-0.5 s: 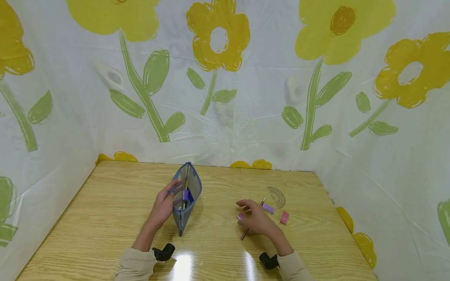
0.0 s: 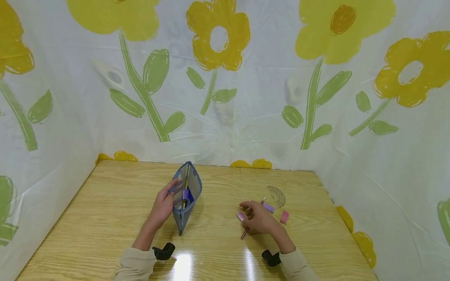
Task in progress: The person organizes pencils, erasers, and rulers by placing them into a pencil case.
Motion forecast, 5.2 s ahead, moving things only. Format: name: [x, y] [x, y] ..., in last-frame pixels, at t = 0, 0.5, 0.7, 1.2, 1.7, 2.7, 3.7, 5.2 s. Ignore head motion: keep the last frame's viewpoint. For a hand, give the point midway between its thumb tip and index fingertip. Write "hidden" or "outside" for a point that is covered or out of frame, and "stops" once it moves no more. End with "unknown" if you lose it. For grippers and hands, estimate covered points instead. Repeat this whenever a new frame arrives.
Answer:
light pink eraser: [240, 216] [240, 216] [240, 216] [239, 217] [239, 211] [233, 208] [220, 203] [198, 183]
right hand: [240, 216] [238, 218] [238, 220] [237, 220] [236, 214] [231, 211] [217, 206] [196, 184]

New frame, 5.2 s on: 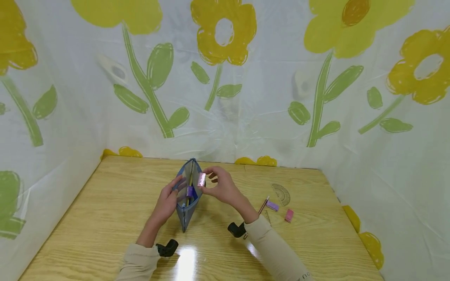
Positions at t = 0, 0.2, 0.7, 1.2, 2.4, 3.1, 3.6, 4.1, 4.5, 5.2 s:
light pink eraser: [202, 180] [200, 181] [195, 183] [193, 186] [189, 201] stops
right hand: [200, 182] [198, 183] [192, 186] [191, 188] [201, 192] [220, 201] [229, 210] [242, 210] [255, 209] [257, 210]

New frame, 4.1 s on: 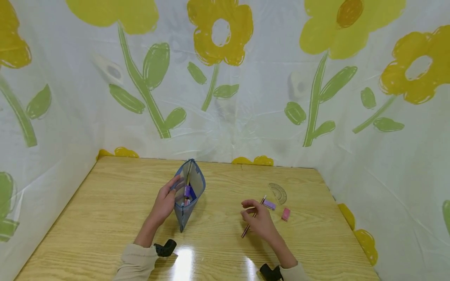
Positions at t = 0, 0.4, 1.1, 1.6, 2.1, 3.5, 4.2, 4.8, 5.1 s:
red striped pencil: [255, 216] [255, 216] [254, 215] [253, 216] [253, 219] [252, 214] [245, 213] [242, 210] [237, 208]
right hand: [240, 210] [252, 208] [254, 209] [254, 211] [254, 210] [248, 206] [243, 205] [240, 202] [235, 200]

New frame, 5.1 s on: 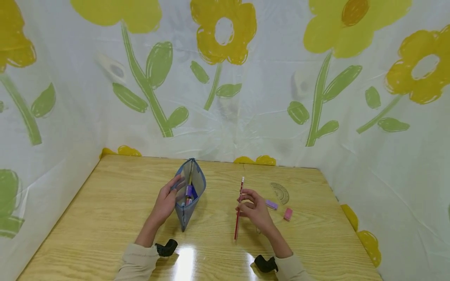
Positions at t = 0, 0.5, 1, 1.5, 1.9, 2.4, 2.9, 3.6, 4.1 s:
red striped pencil: [239, 208] [235, 202] [233, 190] [229, 176] [222, 167] [204, 176] [198, 178] [195, 179] [194, 180]
right hand: [238, 199] [233, 194] [233, 184] [230, 170] [222, 163] [205, 167] [197, 169] [192, 171] [192, 174]

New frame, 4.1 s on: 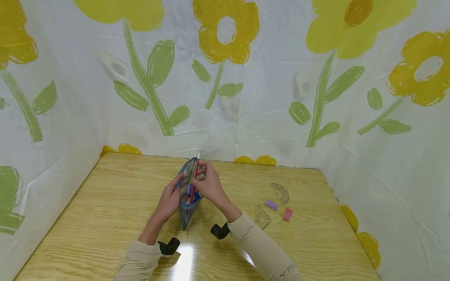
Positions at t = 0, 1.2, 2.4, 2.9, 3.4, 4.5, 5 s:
red striped pencil: [195, 180] [193, 189] stops
right hand: [192, 173] [202, 178] [243, 209] [258, 213] [262, 215] [255, 223] [255, 220]

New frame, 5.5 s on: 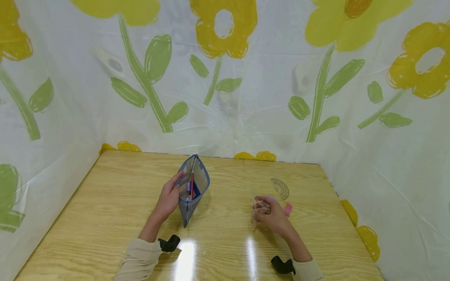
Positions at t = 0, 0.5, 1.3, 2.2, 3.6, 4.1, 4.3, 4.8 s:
clear triangle ruler: [259, 210] [258, 205] [254, 204] [244, 198] [219, 173] [214, 170] [212, 170] [208, 171]
right hand: [253, 208] [251, 203] [246, 203] [236, 197] [210, 170] [205, 170] stops

